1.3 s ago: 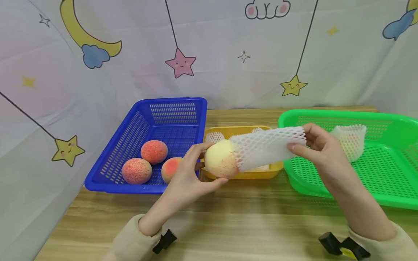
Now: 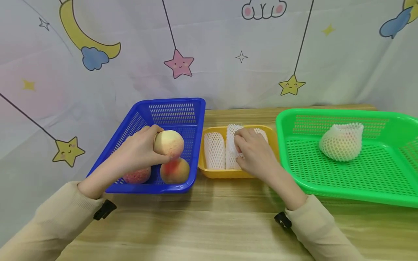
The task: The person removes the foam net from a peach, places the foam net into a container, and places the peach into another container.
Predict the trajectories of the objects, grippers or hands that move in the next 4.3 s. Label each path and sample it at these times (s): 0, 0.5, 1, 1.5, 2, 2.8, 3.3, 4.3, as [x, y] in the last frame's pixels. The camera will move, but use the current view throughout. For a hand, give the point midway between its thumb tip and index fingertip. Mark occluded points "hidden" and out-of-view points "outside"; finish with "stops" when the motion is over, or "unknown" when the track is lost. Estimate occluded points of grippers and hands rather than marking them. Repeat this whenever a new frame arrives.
pink and cream peach: [169, 145] [174, 141] [176, 143] [179, 145] [181, 144] [181, 141] stops
left hand: [165, 146] [171, 142] [173, 144] [178, 144] [179, 148] [191, 154] [199, 164] [198, 161]
right hand: [238, 153] [228, 159] [227, 162] [227, 159] [228, 157] [233, 152] [236, 149] [262, 141]

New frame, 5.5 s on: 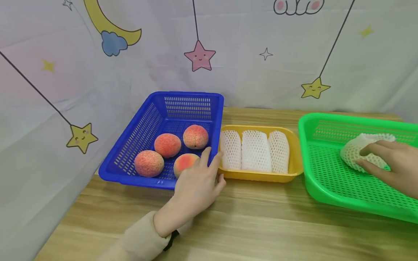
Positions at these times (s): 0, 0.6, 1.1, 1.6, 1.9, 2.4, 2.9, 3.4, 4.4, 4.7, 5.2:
yellow peach: [362, 154] [362, 154] [362, 154] [363, 154] [361, 154] [361, 156] [361, 149] [361, 148] [320, 167] [309, 168] [292, 170]
white foam net: [366, 150] [366, 150] [366, 150] [364, 152] [363, 154] [362, 156] [362, 149] [366, 147] [327, 167] [315, 168] [298, 169]
left hand: [218, 162] [218, 162] [218, 162] [218, 163] [218, 163] [218, 163] [218, 163] [219, 162] [218, 163] [222, 165] [239, 176]
right hand: [349, 156] [360, 138] [359, 143] [352, 145] [346, 149] [346, 153] [348, 148] [354, 147] [317, 167] [305, 168] [291, 167]

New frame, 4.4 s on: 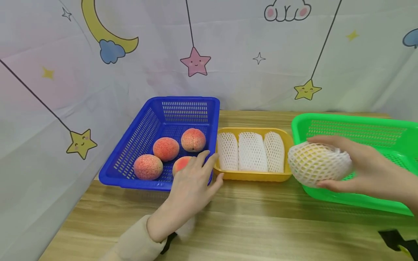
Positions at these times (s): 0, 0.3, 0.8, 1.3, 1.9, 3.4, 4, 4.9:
yellow peach: [313, 165] [303, 166] [289, 168] [278, 171] [274, 172] [259, 173] [255, 169] [252, 168]
white foam net: [319, 164] [309, 166] [294, 167] [284, 171] [280, 171] [272, 174] [268, 171] [272, 167]
left hand: [216, 163] [219, 165] [236, 175] [249, 175] [246, 170] [247, 176] [243, 173] [241, 170]
right hand: [309, 164] [298, 165] [285, 165] [278, 166] [276, 168] [273, 169] [285, 166] [294, 161]

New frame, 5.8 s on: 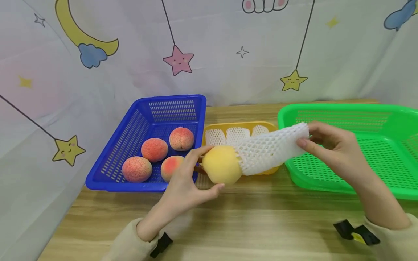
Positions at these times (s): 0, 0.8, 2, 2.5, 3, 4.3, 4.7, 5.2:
yellow peach: [223, 165] [173, 152] [144, 137] [148, 124] [156, 119] [163, 130] [164, 131] [154, 131]
white foam net: [272, 149] [252, 128] [220, 139] stops
left hand: [215, 166] [167, 154] [139, 137] [144, 125] [154, 120] [162, 124] [164, 127] [160, 124]
right hand: [292, 141] [263, 136] [217, 157] [216, 158] [210, 160] [215, 156] [216, 154] [217, 153]

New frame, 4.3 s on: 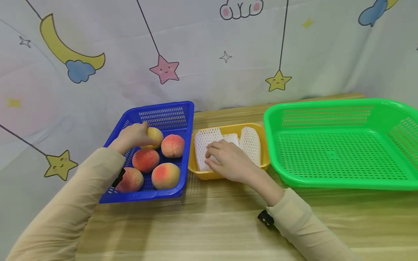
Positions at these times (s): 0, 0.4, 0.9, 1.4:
yellow peach: [152, 138] [154, 138] [144, 140] [147, 131]

